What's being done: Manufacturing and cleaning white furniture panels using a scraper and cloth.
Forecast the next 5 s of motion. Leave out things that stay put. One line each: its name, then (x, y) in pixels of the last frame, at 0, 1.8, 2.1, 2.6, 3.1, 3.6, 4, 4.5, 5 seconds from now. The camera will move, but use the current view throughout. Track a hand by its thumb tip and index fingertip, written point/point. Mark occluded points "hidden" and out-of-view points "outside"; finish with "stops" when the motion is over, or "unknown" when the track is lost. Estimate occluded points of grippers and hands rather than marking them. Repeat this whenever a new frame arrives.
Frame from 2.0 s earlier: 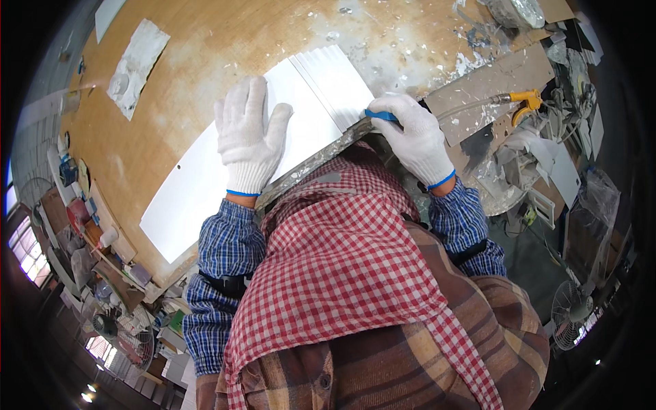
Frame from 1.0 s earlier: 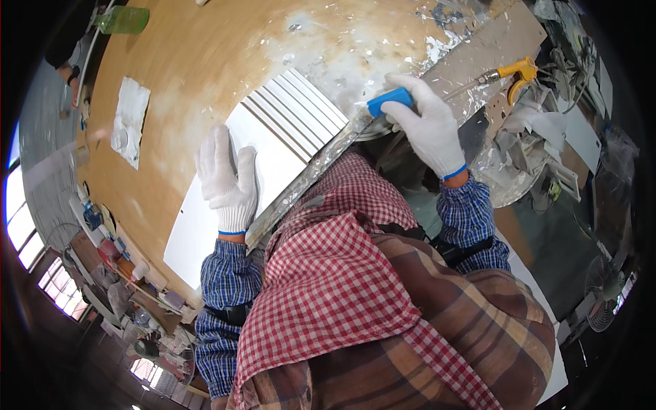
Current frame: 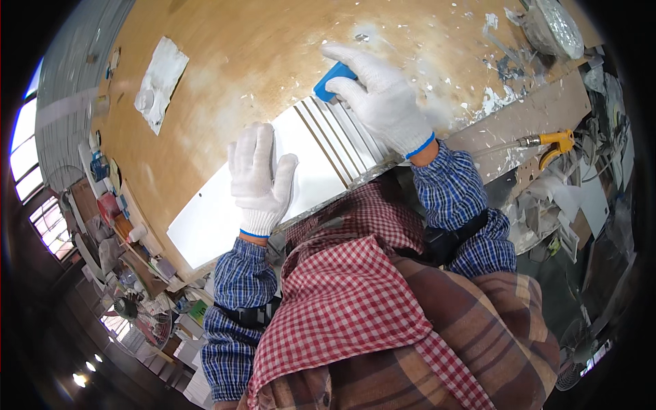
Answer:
blue scraper block: (334, 81) hidden hidden hidden hidden (361, 62) (394, 71) (388, 65) (411, 130)
left hand: (288, 157)/(266, 128) (283, 157)/(262, 127) (293, 154)/(271, 122) (297, 155)/(271, 120) (299, 157)/(275, 122) (299, 155)/(275, 120) (323, 162)/(304, 125) (303, 156)/(283, 122) (302, 161)/(283, 132)
right hand: (336, 84)/(329, 55) (337, 68)/(319, 49) (348, 63)/(330, 41) (373, 58)/(359, 33) (377, 64)/(361, 43) (363, 64)/(346, 50) (393, 74)/(377, 59) (387, 66)/(378, 46) (413, 134)/(407, 124)

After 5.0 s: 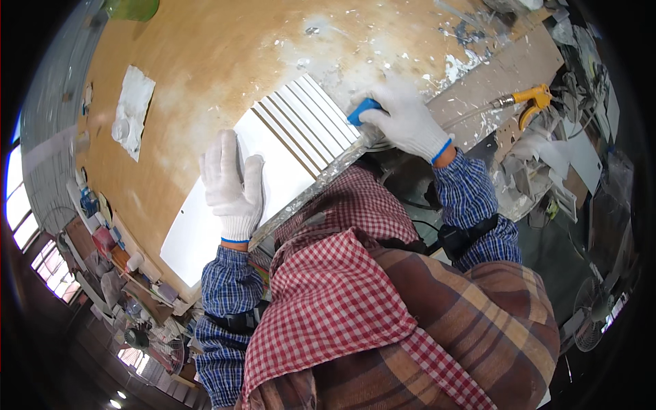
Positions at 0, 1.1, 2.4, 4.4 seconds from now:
blue scraper block: (364, 112) (351, 151) (318, 119) (472, 68)
left hand: (255, 160)/(231, 135) (254, 167)/(231, 146) (241, 173)/(214, 149) (258, 164)/(235, 137)
right hand: (366, 115)/(359, 106) (351, 155)/(346, 141) (308, 129)/(300, 107) (488, 71)/(485, 69)

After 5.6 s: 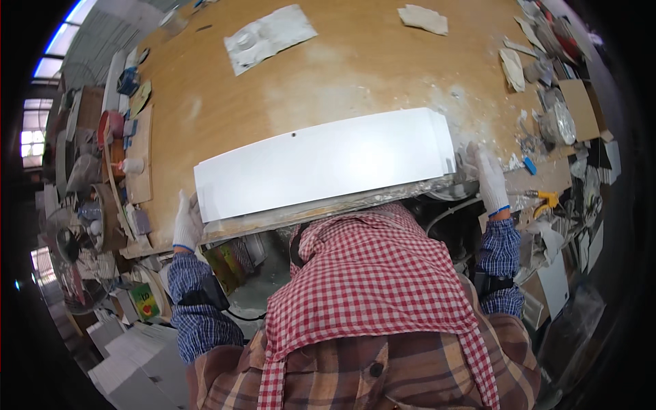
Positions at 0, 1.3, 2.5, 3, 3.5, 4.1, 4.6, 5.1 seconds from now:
stack of white furniture panels: (323, 164) (351, 141) (371, 166) (375, 162) (401, 129) stops
large cream wiping cloth: (511, 69) (511, 69) (518, 60) (487, 51) (417, 134) (468, 239) outside outside
left hand: (180, 191)/(202, 189) (232, 178)/(241, 177) (253, 185)/(263, 190) (261, 182)/(260, 188) (367, 128)/(381, 125) (466, 211)/(477, 179) (493, 114)/(489, 123) (534, 110)/(529, 134)
right hand: (480, 149)/(471, 146) (457, 123)/(455, 123) (507, 74)/(512, 58) (511, 68)/(498, 64) (474, 156)/(444, 127) (496, 247)/(484, 185) (536, 381)/(532, 385) (542, 392)/(546, 392)

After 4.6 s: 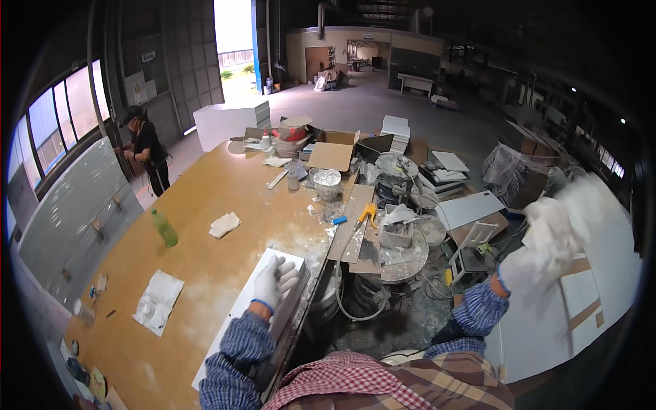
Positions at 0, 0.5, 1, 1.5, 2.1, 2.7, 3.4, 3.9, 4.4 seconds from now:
large cream wiping cloth: (567, 220) (573, 231) (323, 240) (355, 214) (326, 244) (302, 259) (304, 278) (312, 279) (300, 292)
left hand: (275, 253)/(288, 256) (284, 222)/(309, 228) (284, 241)/(304, 238) (314, 263)/(300, 236) (326, 259)/(318, 262) (282, 229)/(292, 229) (282, 254)/(293, 252) (284, 269)/(294, 269) (285, 291)/(270, 270)
right hand: (525, 243)/(530, 245) (528, 235)/(532, 228) (389, 232)/(383, 229) (355, 188)/(349, 181) (330, 181)/(324, 170) (323, 295)/(314, 283) (323, 238)/(313, 242) (322, 254)/(317, 251) (318, 278)/(311, 268)

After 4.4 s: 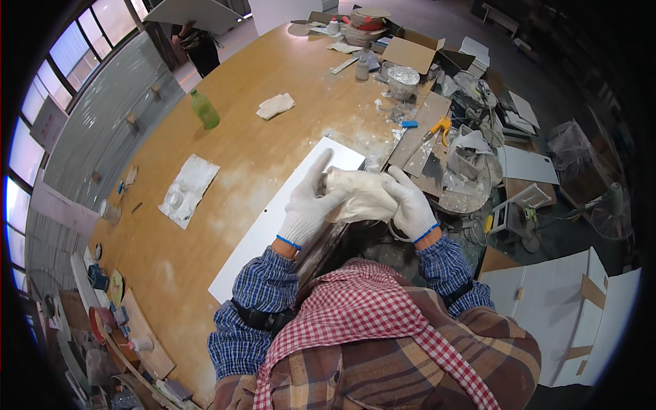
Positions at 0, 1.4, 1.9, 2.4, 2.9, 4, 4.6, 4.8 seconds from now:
large cream wiping cloth: (361, 196) (350, 160) (271, 251) (273, 234) (308, 182) (288, 239) (257, 277) (285, 210)
left hand: (343, 190)/(329, 160) (282, 242)/(273, 235) (243, 271)/(233, 260) (242, 268)/(231, 257) (242, 267)/(231, 256) (245, 268)/(234, 257) (240, 299)/(238, 296) (240, 292)/(236, 288)
right hand: (384, 183)/(378, 168) (356, 169)/(358, 146) (257, 267)/(250, 257) (265, 248)/(259, 244) (291, 184)/(295, 177) (278, 250)/(272, 241) (250, 301)/(242, 299) (277, 219)/(276, 214)

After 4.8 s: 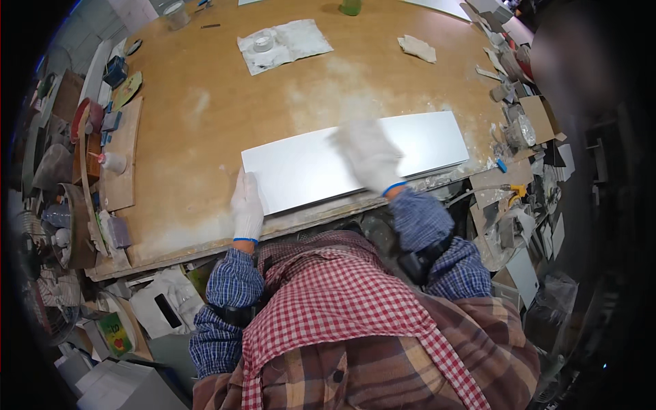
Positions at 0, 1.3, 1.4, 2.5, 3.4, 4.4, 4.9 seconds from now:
large cream wiping cloth: (361, 146) (444, 124) (418, 123) (243, 224) (250, 182) (397, 162) (345, 153)
left hand: (251, 173)/(248, 165) (348, 210)/(341, 185) (385, 221)/(382, 193) (425, 225)/(425, 218) (412, 227)/(422, 212) (200, 241)/(194, 229) (225, 169)/(217, 159)
right hand: (347, 145)/(349, 140) (438, 131)/(438, 107) (413, 129)/(407, 100) (254, 248)/(227, 237) (243, 208)/(231, 191) (373, 163)/(373, 155) (321, 155)/(326, 144)

